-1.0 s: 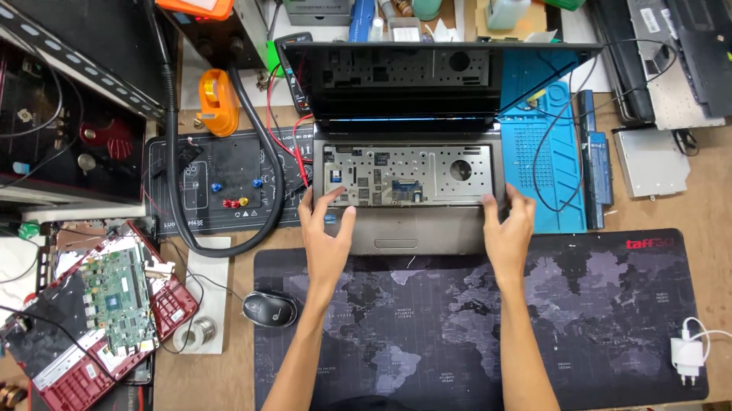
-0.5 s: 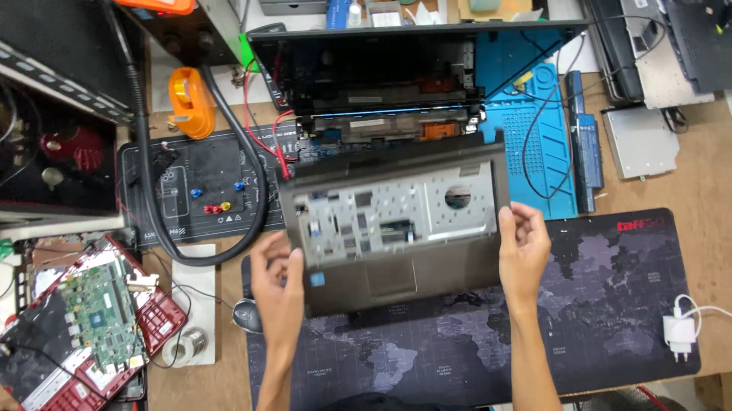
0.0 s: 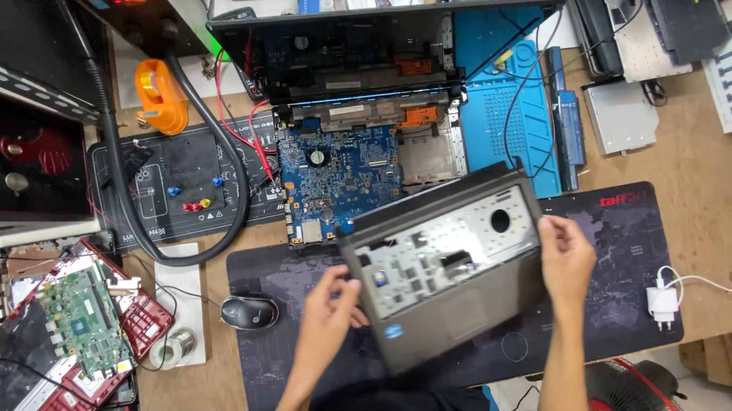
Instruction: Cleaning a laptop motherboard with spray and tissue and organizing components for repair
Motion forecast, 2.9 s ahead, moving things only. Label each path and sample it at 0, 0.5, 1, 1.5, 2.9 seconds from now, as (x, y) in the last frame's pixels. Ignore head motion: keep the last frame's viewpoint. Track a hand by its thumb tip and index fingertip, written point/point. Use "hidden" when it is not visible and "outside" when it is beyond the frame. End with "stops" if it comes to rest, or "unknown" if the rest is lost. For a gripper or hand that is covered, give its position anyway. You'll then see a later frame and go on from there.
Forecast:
gray laptop palm rest cover: (446, 269) (554, 251) (564, 240) (584, 229) (584, 229)
black Acer laptop: (368, 123) (368, 123) (368, 123) (368, 123) (435, 242)
left hand: (355, 286)/(355, 274) (481, 300)/(475, 287) (506, 316)/(500, 298) (373, 270)/(379, 258) (340, 391)/(339, 367)
right hand: (545, 222)/(543, 220) (639, 195)/(644, 193) (626, 167)/(635, 162) (398, 68)/(424, 5) (481, 274)/(459, 277)

